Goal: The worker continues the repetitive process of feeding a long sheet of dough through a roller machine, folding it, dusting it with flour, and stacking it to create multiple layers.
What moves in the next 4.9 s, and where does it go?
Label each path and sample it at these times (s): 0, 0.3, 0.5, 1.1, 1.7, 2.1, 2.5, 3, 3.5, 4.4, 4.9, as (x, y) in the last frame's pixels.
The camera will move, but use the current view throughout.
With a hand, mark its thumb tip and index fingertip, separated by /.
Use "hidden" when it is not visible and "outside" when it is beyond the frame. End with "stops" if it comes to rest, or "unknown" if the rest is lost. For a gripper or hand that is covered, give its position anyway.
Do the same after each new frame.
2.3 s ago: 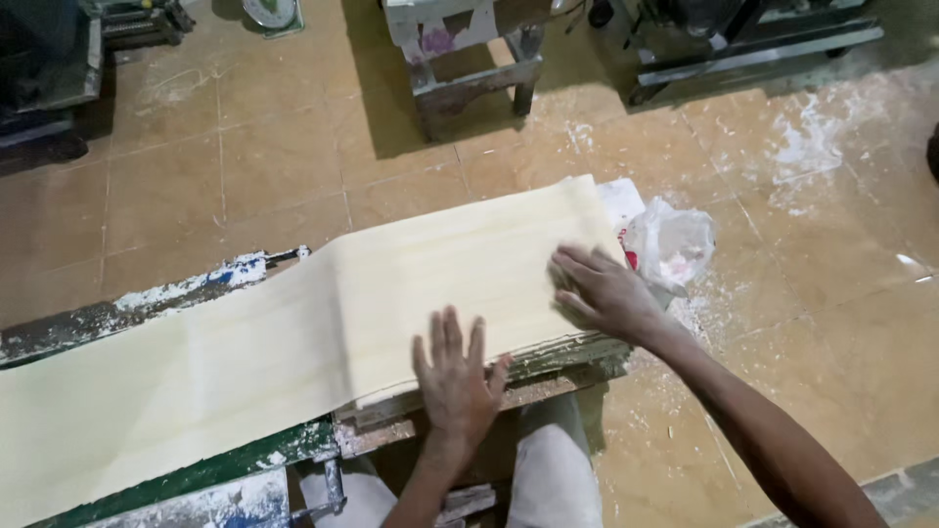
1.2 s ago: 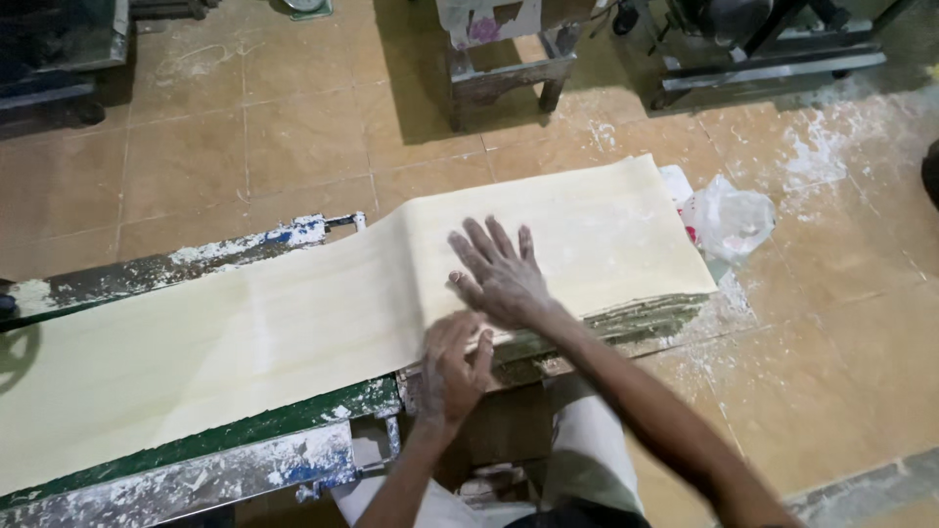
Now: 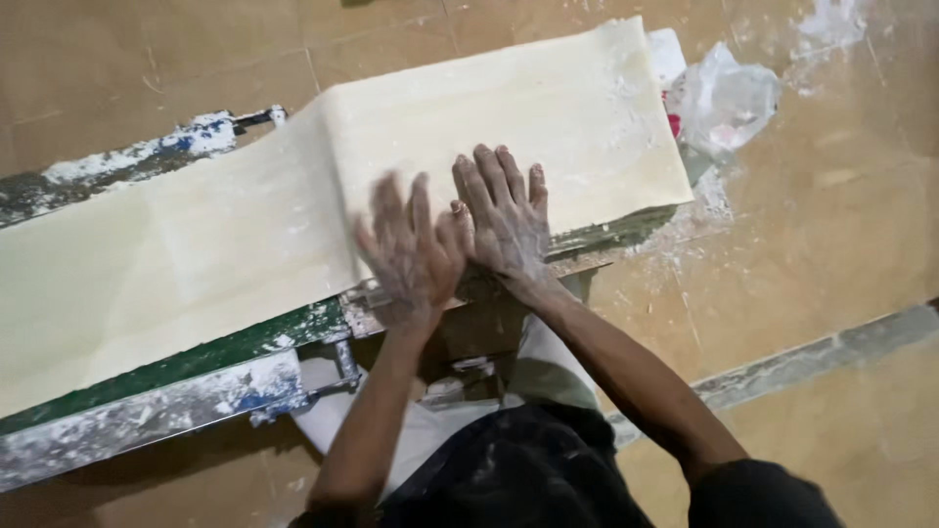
long pale dough sheet: (330, 198) (329, 208) (333, 204) (370, 197) (241, 243) (228, 266) (184, 286) (83, 283) (195, 253) (363, 210) (347, 217)
left hand: (443, 219)/(423, 176) (411, 241)/(393, 196) (475, 216)/(454, 169) (413, 90)/(379, 62) (292, 272)/(245, 247) (73, 373)/outside outside outside (429, 235)/(435, 211) (699, 251)/(673, 235) (704, 286)/(681, 255)
right hand: (456, 216)/(464, 166) (528, 204)/(545, 150) (471, 209)/(477, 158) (478, 81)/(501, 34) (361, 198)/(389, 151) (81, 313)/(34, 279) outside outside (347, 60)/(345, 58) (583, 58)/(563, 52) (560, 114)/(569, 65)

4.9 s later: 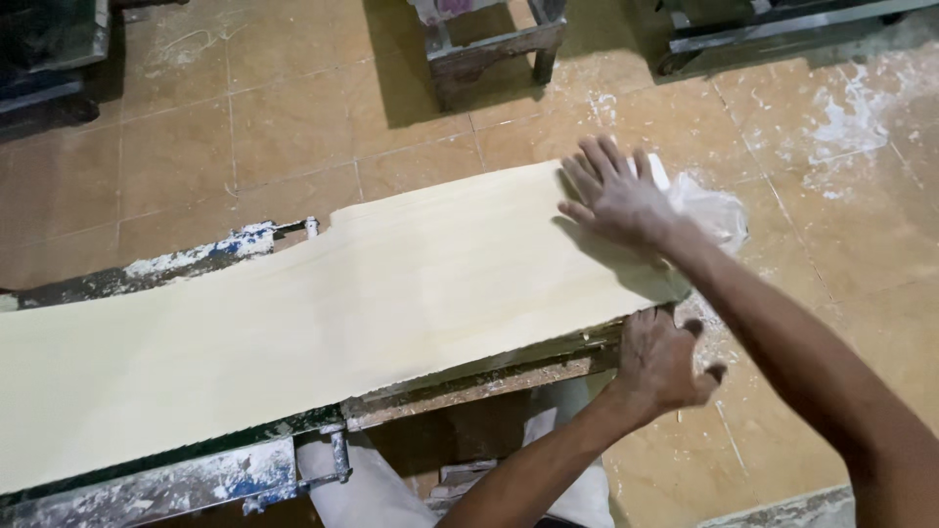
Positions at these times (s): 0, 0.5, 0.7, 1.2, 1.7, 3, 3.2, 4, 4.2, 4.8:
long pale dough sheet: (359, 308) (342, 300) (330, 290) (327, 303) (292, 328) (270, 332) (250, 341) (136, 383) (167, 376) (74, 370)
left hand: (720, 380)/(695, 346) (327, 249)/(324, 259) (336, 203)/(320, 184) (448, 322)/(419, 271) (428, 392)/(426, 397) (297, 373)/(267, 345) (249, 391)/(215, 368) (23, 489)/outside (104, 460)/(102, 453) (91, 409)/(108, 385)
right hand: (557, 214)/(567, 171) (610, 184)/(617, 153) (617, 206)/(605, 154) (715, 198)/(707, 206) (735, 217)/(717, 199) (501, 214)/(543, 184) (388, 253)/(397, 215) outside/(5, 346) (0, 352)/(13, 331) (79, 267)/(88, 268)

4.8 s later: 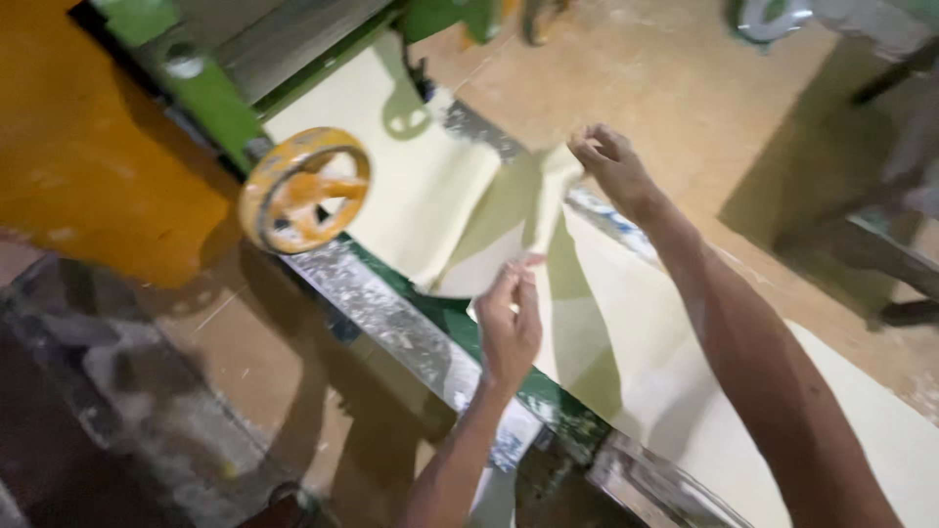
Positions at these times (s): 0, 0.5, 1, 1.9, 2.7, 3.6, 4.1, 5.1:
long pale dough sheet: (536, 235) (706, 331) (796, 390) (823, 446) (796, 448) (758, 389) (783, 426) (766, 412)
left hand: (530, 282)/(550, 274) outside outside outside outside (784, 307)/(775, 279) (808, 487)/(822, 424) (872, 495)/(839, 426)
right hand: (572, 148)/(572, 153) (859, 338)/(854, 329) outside/(928, 410) outside outside outside outside outside

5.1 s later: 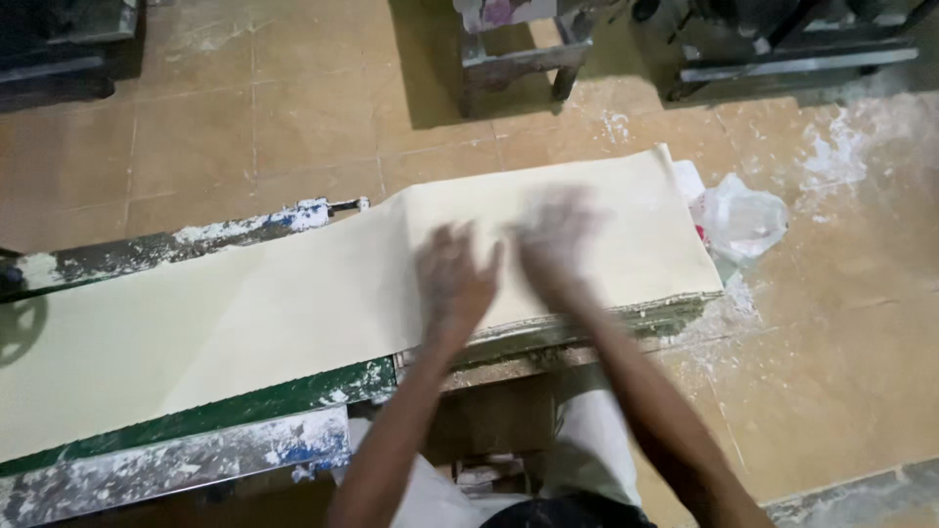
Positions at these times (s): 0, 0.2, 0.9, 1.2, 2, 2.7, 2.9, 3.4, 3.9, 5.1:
long pale dough sheet: (381, 286) (380, 285) (387, 284) (356, 297) (255, 312) (162, 300) (228, 310) (321, 278) (350, 276) (397, 290)
left hand: (504, 259)/(472, 234) (516, 269)/(493, 226) (514, 321)/(494, 282) (434, 289)/(417, 255) (134, 419)/(86, 467) (165, 364)/(153, 366) (316, 311)/(312, 295) (556, 301)/(554, 283) (644, 322)/(640, 310) (747, 356)/(719, 345)
right hand: (594, 248)/(598, 217) (553, 228)/(556, 214) (562, 277)/(575, 240) (592, 228)/(604, 195) (50, 339)/(50, 318) (138, 228)/(143, 219) (292, 178)/(284, 166) (471, 166)/(460, 152) (538, 176)/(548, 175) (654, 151)/(632, 152)

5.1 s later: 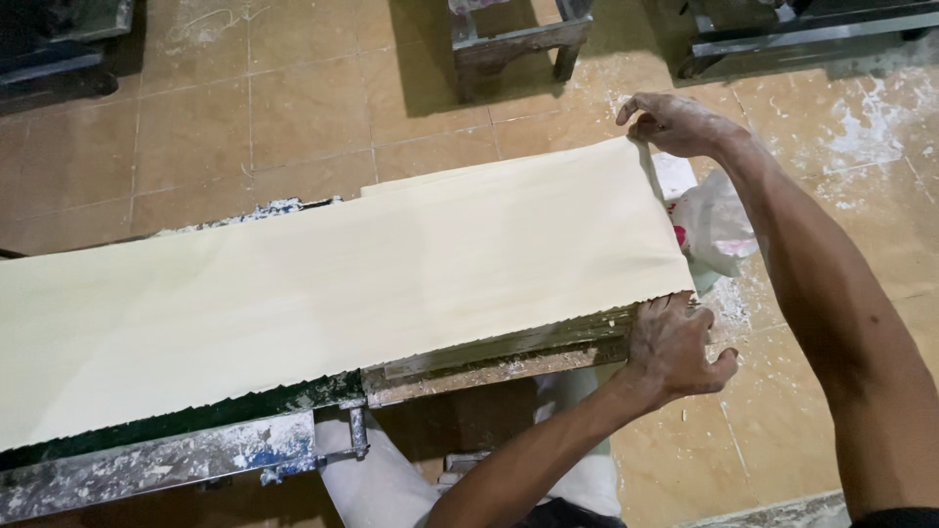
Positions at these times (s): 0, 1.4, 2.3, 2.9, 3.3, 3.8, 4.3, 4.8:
long pale dough sheet: (367, 286) (370, 278) (338, 292) (354, 307) (356, 298) (353, 303) (319, 307) (296, 300)
left hand: (731, 362)/(704, 348) (421, 192)/(400, 189) (467, 315)/(455, 273) (422, 211)/(402, 183) (405, 200)/(401, 206) (521, 347)/(486, 277) (442, 320)/(408, 285) (166, 411)/(110, 432)
right hand: (642, 134)/(619, 136) (638, 149)/(655, 172) (649, 229)/(646, 222) (513, 241)/(531, 195) (585, 224)/(615, 186) (457, 252)/(464, 216) (416, 275)/(425, 224) (65, 377)/(45, 348)

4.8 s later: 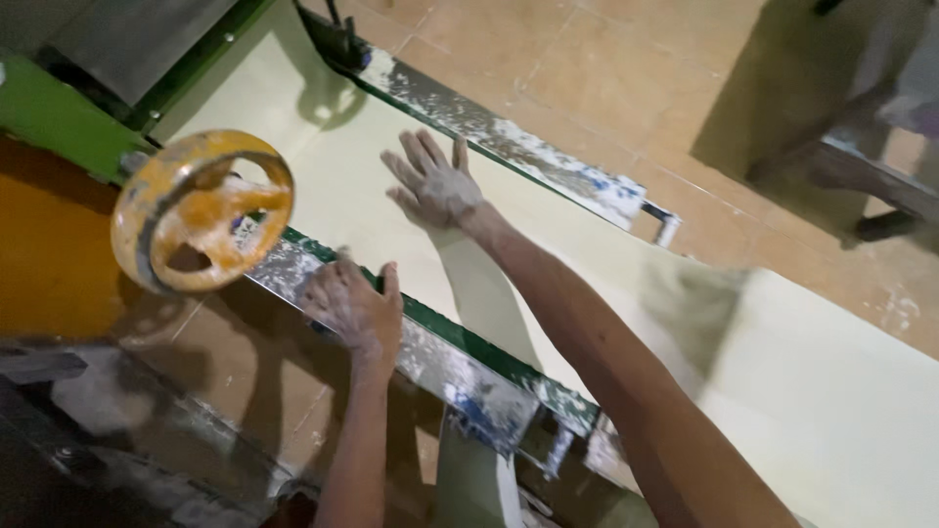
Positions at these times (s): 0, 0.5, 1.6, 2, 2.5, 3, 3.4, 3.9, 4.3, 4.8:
long pale dough sheet: (587, 286) (533, 264) (737, 343) (711, 337) (703, 342) (689, 340) (680, 340) (677, 343) (709, 356) (656, 340)
left hand: (394, 275)/(350, 259) (356, 239)/(348, 242) outside outside outside outside outside (766, 309)/(769, 244) outside/(879, 454) (877, 435)/(870, 372)
right hand: (375, 196)/(372, 154) (389, 122)/(402, 128) outside outside outside outside outside outside outside (937, 512)/outside

